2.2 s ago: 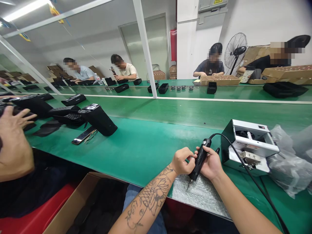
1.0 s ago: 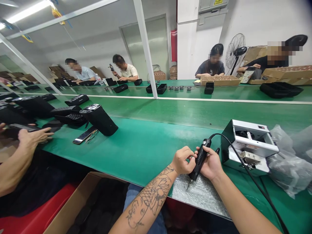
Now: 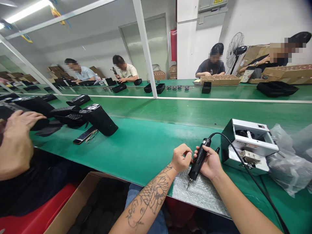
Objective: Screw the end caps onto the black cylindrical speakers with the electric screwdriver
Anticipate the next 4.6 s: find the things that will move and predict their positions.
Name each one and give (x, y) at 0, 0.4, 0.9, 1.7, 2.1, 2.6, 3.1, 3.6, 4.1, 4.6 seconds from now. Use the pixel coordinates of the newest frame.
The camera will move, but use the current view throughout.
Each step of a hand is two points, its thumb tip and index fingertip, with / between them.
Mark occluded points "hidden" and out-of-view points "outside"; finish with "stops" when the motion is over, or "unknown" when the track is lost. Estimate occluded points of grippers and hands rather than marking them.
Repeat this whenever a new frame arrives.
left hand: (189, 153)/(192, 156) (190, 153)/(192, 156) (190, 154)/(192, 156) (189, 152)/(191, 156) (190, 153)/(191, 156) (190, 153)/(192, 156) (189, 153)/(192, 153) (184, 153)/(187, 138) (184, 156)/(193, 147) (186, 157)/(194, 152)

